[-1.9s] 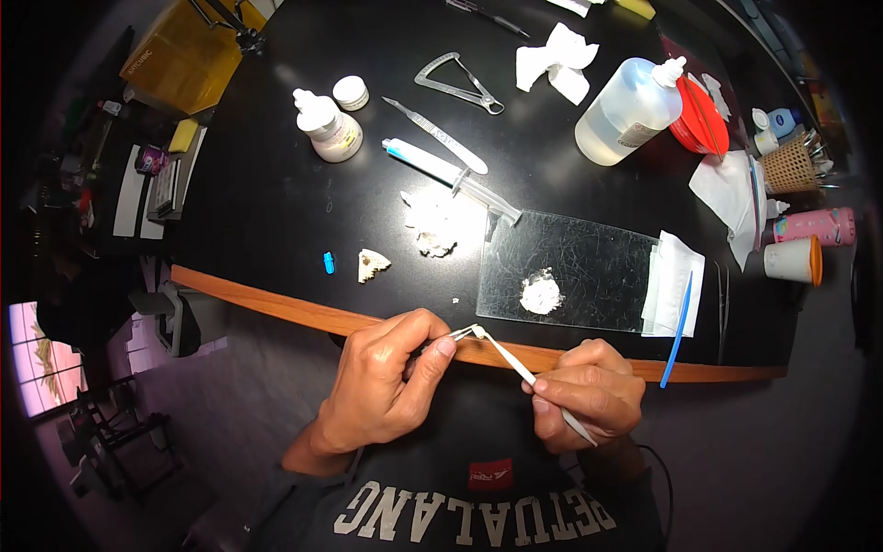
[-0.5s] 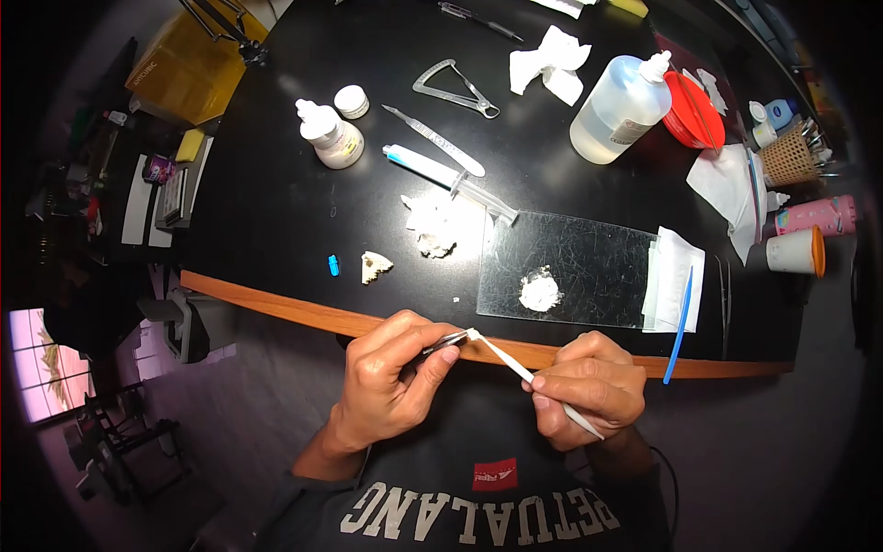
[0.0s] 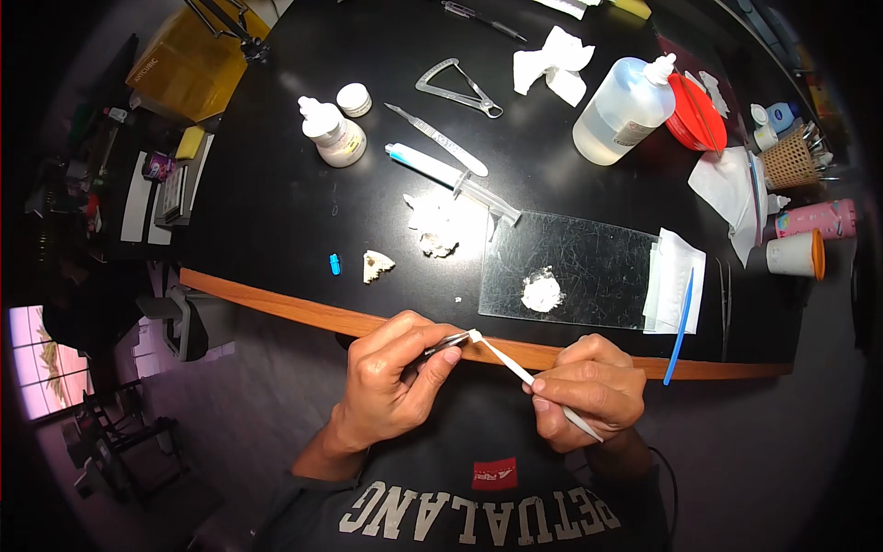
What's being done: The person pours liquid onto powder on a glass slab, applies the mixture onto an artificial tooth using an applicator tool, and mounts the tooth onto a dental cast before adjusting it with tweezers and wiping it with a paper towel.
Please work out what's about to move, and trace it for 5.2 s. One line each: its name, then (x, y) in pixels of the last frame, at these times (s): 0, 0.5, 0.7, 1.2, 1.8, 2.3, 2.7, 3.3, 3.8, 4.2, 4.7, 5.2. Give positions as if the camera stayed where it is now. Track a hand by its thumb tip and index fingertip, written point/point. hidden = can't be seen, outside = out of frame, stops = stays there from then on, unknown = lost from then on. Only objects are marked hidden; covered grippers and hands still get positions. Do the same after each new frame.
white applicator tool: (538, 384) (540, 382) (542, 385) (564, 381) (587, 375) (589, 364) (579, 364) (565, 383) (542, 392) (539, 395) (545, 390) (578, 363)
metal tweezers: (426, 353) (426, 353) (426, 353) (430, 363) (450, 328) (442, 358) (437, 357) stops
white artificial tooth: (475, 335) (474, 336) (474, 336) (475, 347) (460, 300) (475, 335) (477, 333) (493, 339) (495, 339) stops
right hand: (540, 386)/(535, 387) (543, 382)/(539, 383) (542, 385)/(540, 386) (561, 383)/(559, 382) (588, 376)/(589, 373) (583, 360)/(586, 353) (575, 354)/(573, 346) (561, 387)/(561, 382) (533, 403)/(536, 398) (525, 408)/(530, 401) (537, 394)/(538, 394) (570, 363)/(572, 352)

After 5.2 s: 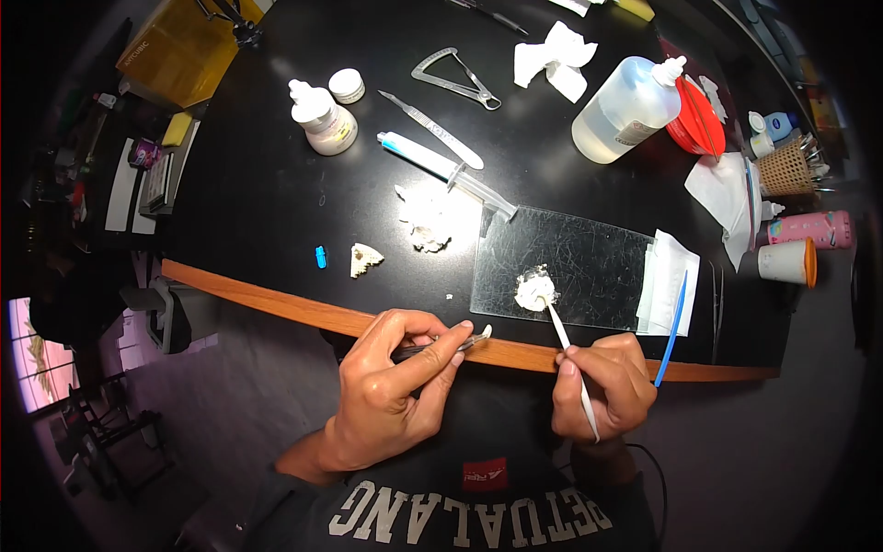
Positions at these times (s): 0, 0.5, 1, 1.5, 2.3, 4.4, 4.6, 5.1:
white applicator tool: (573, 364) (563, 361) (539, 384) (535, 385) (534, 383) (533, 382) (533, 380) (569, 360)
right hand: (564, 364)/(567, 353) (558, 358)/(558, 347) (537, 388)/(535, 384) (529, 390)/(530, 388) (530, 387)/(530, 383) (526, 385)/(526, 383) (523, 385)/(523, 381) (563, 362)/(564, 349)

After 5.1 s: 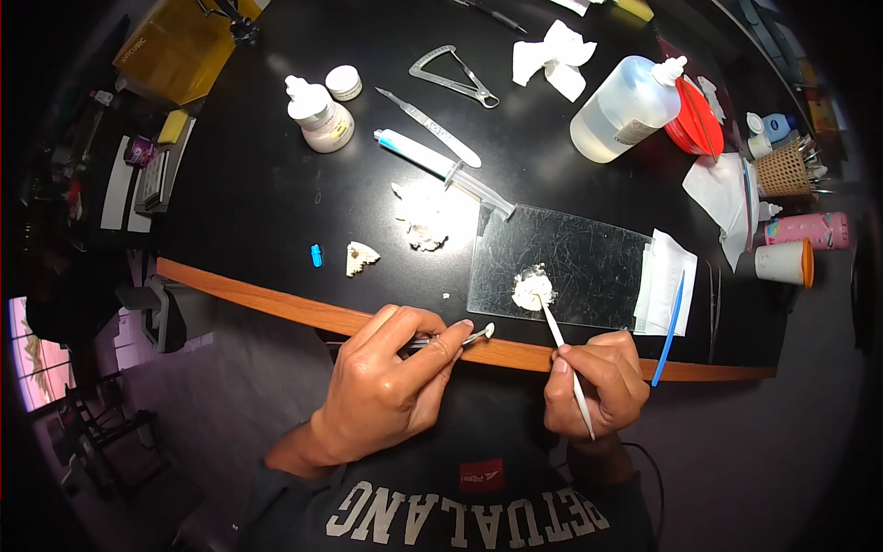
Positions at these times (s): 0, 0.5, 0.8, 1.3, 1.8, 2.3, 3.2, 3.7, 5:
white applicator tool: (567, 360) (557, 371) (540, 382) (537, 382) (610, 356) (627, 285) stops
metal tweezers: (428, 342) (430, 340) (430, 339) (430, 340) (461, 335) (490, 351) (546, 317) (545, 308) (374, 361)
white artificial tooth: (490, 330) (492, 329) (491, 328) (492, 328) (488, 310) (509, 304) (525, 204) (530, 192) (374, 332)
metal tweezers: (713, 310) (713, 310) (713, 310) (713, 310) (713, 310) (713, 310) (562, 379) (521, 417) (718, 301)
left hand: (445, 349)/(471, 325) (449, 352)/(472, 327) (450, 351)/(470, 327) (449, 349)/(470, 327) (464, 336)/(477, 316) (474, 376)/(513, 312) (552, 294)/(553, 254) (551, 292)/(552, 247) (349, 364)/(422, 364)
right hand: (561, 361)/(562, 349) (552, 377)/(552, 370) (537, 386)/(533, 383) (534, 386)/(529, 383) (591, 354)/(605, 343) (627, 325)/(626, 286) (591, 386)/(592, 367) (551, 408)/(547, 399) (715, 316)/(719, 307)

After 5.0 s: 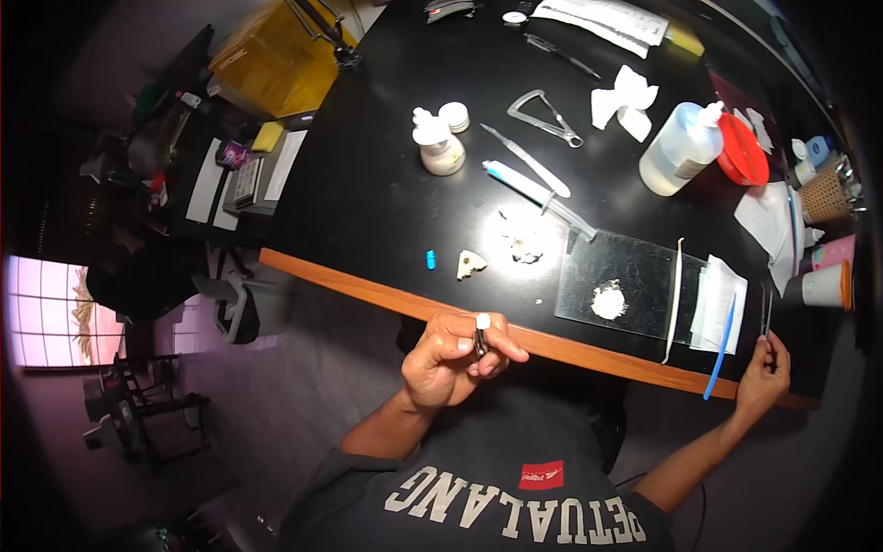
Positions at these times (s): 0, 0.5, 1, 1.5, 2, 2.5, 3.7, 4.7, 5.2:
white applicator tool: (676, 302) (676, 302) (676, 302) (685, 294) (691, 322) (691, 328) (651, 351) (609, 372) (598, 377)
metal tweezers: (480, 344) (471, 342) (504, 346) (501, 339) (499, 344) (512, 347) (522, 335) (508, 343) (507, 343)
white artificial tooth: (483, 320) (473, 320) (522, 316) (535, 317) (532, 328) (538, 337) (552, 334) (538, 338) (538, 338)
left hand: (460, 344)/(519, 351) (449, 339)/(511, 354) (497, 333)/(515, 349) (524, 342)/(530, 329) (520, 344)/(529, 325) (528, 350)/(534, 327) (530, 339)/(543, 313) (523, 348)/(533, 315) (523, 348)/(533, 316)
right hand: (765, 341)/(768, 332) (764, 340)/(769, 332) (716, 325)/(722, 317) (687, 305)/(692, 305) (689, 334)/(687, 319) (677, 347)/(693, 330) (651, 348)/(646, 343) (600, 389)/(605, 374) (588, 390)/(592, 378)

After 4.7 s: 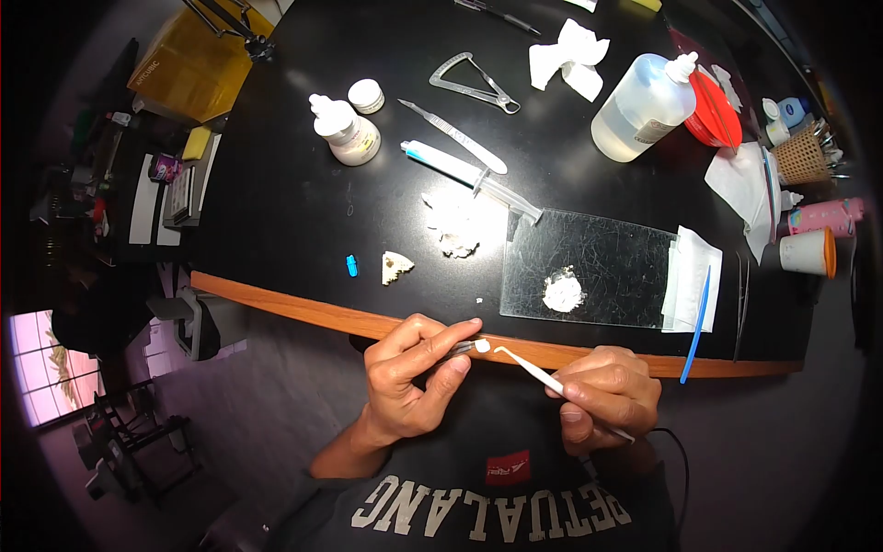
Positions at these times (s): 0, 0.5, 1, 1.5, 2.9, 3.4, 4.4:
white applicator tool: (566, 391) (553, 394) (554, 393) (554, 392) (588, 385) (650, 349) (630, 310)
metal tweezers: (447, 355) (446, 354) (446, 354) hidden (444, 360) (454, 360) (442, 381)
white artificial tooth: (481, 345) (482, 345) (482, 344) hidden (455, 342) (440, 309) (444, 354)
right hand: (557, 405)/(562, 390) (544, 403)/(546, 394) (547, 401)/(546, 395) (544, 398)/(545, 392) (582, 389)/(586, 377) (642, 349)/(653, 335) (617, 318)/(621, 306)

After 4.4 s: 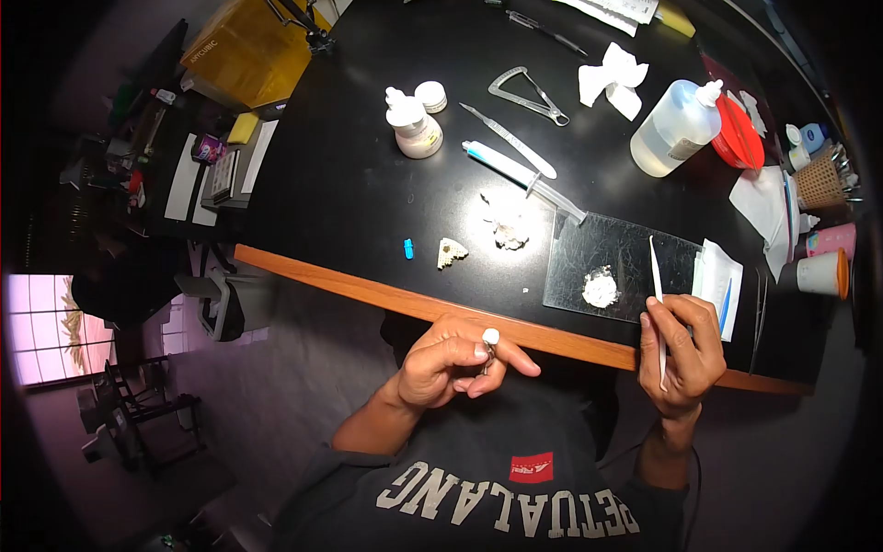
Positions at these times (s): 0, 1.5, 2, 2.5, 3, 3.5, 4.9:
white applicator tool: (660, 306) (654, 291) (590, 384) (565, 385) stops
white artificial tooth: (491, 335) (491, 329) (494, 354) (501, 349) stops
right hand: (647, 315)/(653, 301) (658, 307)/(651, 280) (586, 392)/(587, 379) (556, 409)/(557, 391) (553, 408)/(557, 388) stops

